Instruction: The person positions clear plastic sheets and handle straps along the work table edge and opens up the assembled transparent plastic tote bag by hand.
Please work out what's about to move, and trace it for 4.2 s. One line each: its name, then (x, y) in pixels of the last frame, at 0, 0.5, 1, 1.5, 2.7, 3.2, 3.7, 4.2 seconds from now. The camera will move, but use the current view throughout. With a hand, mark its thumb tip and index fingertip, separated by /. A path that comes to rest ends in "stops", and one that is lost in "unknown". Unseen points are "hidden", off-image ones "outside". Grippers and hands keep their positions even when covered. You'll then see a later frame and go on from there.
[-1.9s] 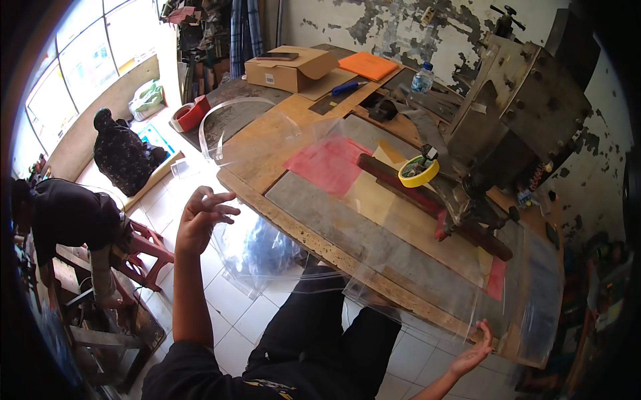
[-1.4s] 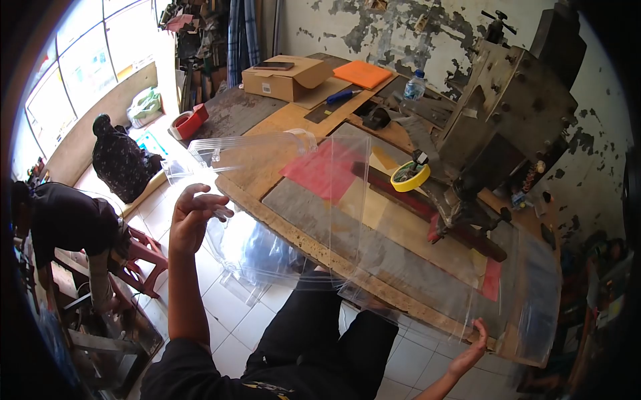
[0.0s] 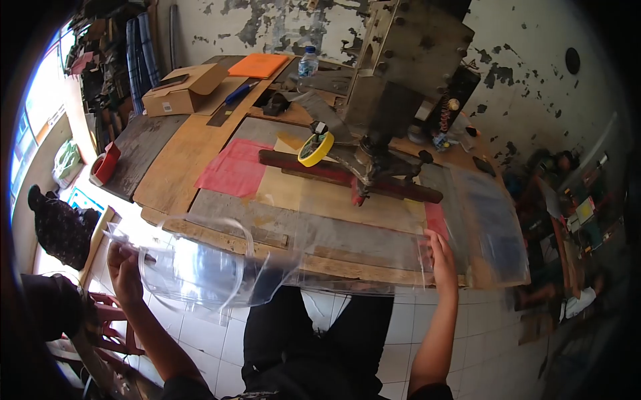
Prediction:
clear plastic tote bag with handles: (205, 265) (206, 279) (200, 289) (205, 319) hidden hidden hidden hidden
clear plastic tote bag with handles: (361, 255) (358, 251) (383, 277) (507, 243) (387, 270) (368, 272) (353, 269) (358, 268)
left hand: (132, 259)/(126, 235) (133, 265)/(126, 244) (122, 267)/(118, 248) (116, 294)/(102, 269) (326, 216)/(322, 187) (320, 233)/(318, 213) (319, 225)/(319, 211) (316, 226)/(318, 213)
right hand: (434, 235)/(426, 232) (417, 263)/(431, 238) (439, 291)/(462, 266) (522, 291)/(538, 286) (460, 242)/(458, 240) (429, 240)/(425, 238) (425, 241)/(421, 239) (427, 243)/(427, 240)

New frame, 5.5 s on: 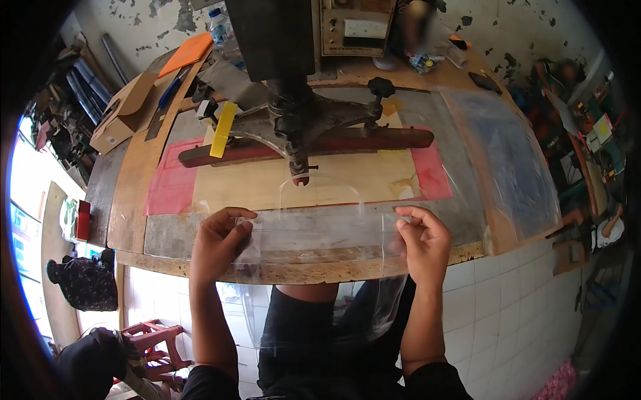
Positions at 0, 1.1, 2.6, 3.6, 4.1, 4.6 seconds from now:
clear plastic tote bag with handles: (322, 275) (318, 279) (306, 279) (310, 273) (314, 276) (315, 277)
left hand: (248, 224)/(248, 218) (241, 230)/(239, 216) (243, 237)/(243, 217) (241, 242)/(235, 207) (242, 237)/(233, 206) (240, 235)/(231, 206)
right hand: (397, 224)/(402, 210) (406, 224)/(413, 214) (405, 219)/(409, 211) (415, 214)/(424, 197) (417, 220)/(424, 200) (407, 227)/(419, 201)

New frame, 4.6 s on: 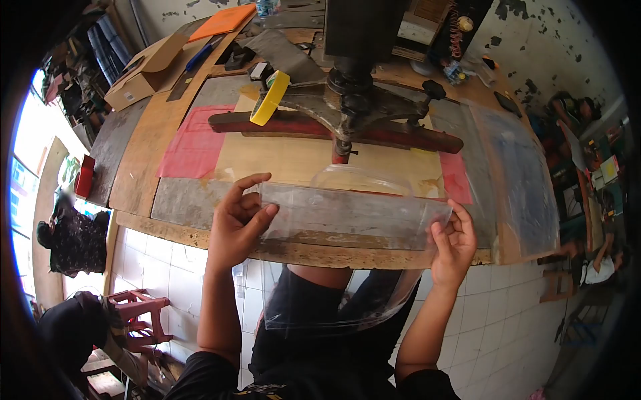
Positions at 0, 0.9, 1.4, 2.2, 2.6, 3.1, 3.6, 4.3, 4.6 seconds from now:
clear plastic tote bag with handles: (347, 260) (339, 306) (338, 326) (337, 319) (345, 306) (349, 300) (347, 303) (350, 283) (352, 278)
left hand: (273, 208)/(267, 177) (249, 265)/(237, 235) (248, 292)/(246, 253) (264, 313)/(256, 280) (260, 279)/(253, 267) (267, 259)/(262, 241) (277, 263)/(275, 246) (287, 236)/(278, 211) (289, 229)/(284, 208)
right hand: (437, 223)/(449, 200) (448, 283)/(447, 261) (435, 303)/(440, 291) (411, 311)/(424, 279) (431, 285)/(434, 273) (433, 273)/(432, 253) (436, 264)/(435, 259) (427, 245)/(432, 242) (427, 238)/(436, 225)

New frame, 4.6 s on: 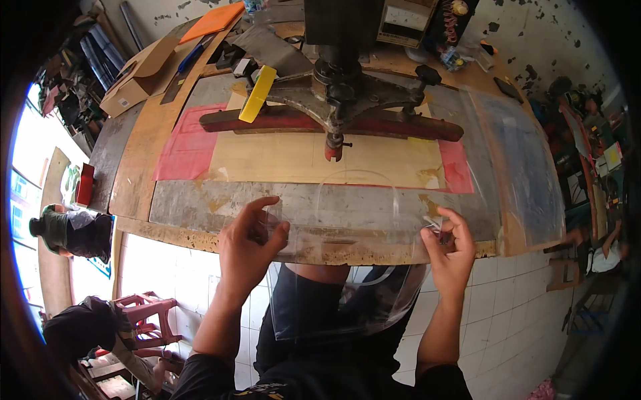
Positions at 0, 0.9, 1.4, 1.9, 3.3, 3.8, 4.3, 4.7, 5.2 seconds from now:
clear plastic tote bag with handles: (349, 275) (344, 267) (342, 282) (323, 349) (394, 225) (418, 238) (394, 244) (370, 186) (364, 181)
left hand: (282, 227)/(277, 205) (287, 242)/(289, 218) (283, 244)/(274, 211) (312, 298)/(278, 265) (334, 265)/(336, 241) (356, 279)/(358, 251) (312, 293)/(313, 269) (293, 224)/(293, 199) (286, 221)/(287, 195)
right hand: (428, 231)/(437, 217) (422, 230)/(421, 221) (421, 236)/(423, 221) (443, 306)/(484, 274) (443, 307)/(454, 284) (461, 316)/(475, 296) (453, 304)/(460, 288) (444, 234)/(447, 220) (429, 230)/(435, 213)

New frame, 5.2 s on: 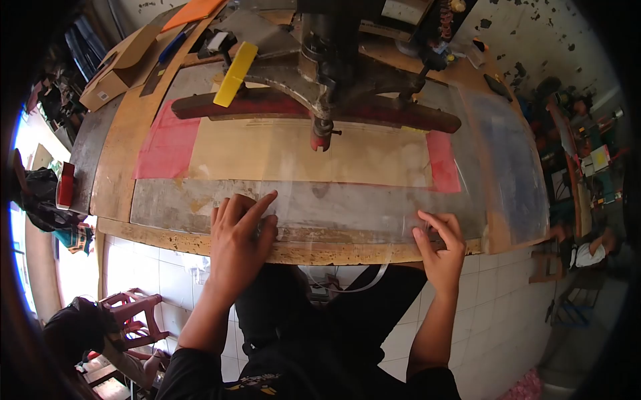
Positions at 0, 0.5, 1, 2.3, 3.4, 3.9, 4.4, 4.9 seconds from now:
clear plastic tote bag with handles: (351, 180) (356, 180) (347, 180) (335, 183) (344, 183) (337, 183) stops
left hand: (270, 223)/(271, 196) (263, 193)/(261, 167) (268, 211)/(275, 190) (306, 265)/(295, 223) (308, 264)/(295, 224) (307, 264)/(296, 223) (305, 263)/(296, 225) (300, 266)/(298, 228)
right hand: (416, 230)/(423, 213) (447, 213)/(453, 197) (425, 219)/(425, 205) (404, 250)/(406, 218) (401, 248)/(409, 216) stops

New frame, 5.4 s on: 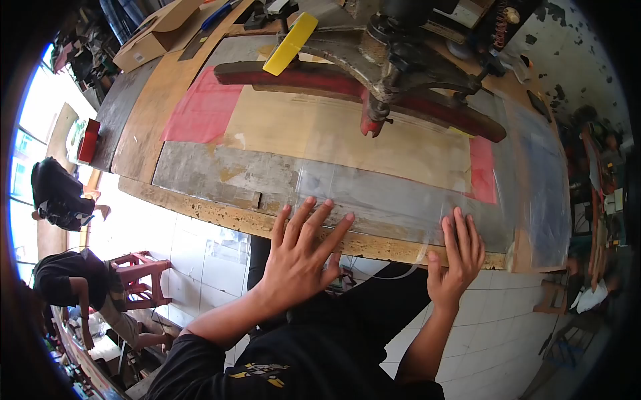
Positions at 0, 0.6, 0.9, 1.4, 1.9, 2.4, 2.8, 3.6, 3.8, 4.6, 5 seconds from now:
left hand: (331, 257)/(346, 216) (331, 253)/(348, 216) (333, 252)/(344, 217) (335, 252)/(343, 219) (339, 251)/(341, 220) (338, 250)/(336, 220) stops

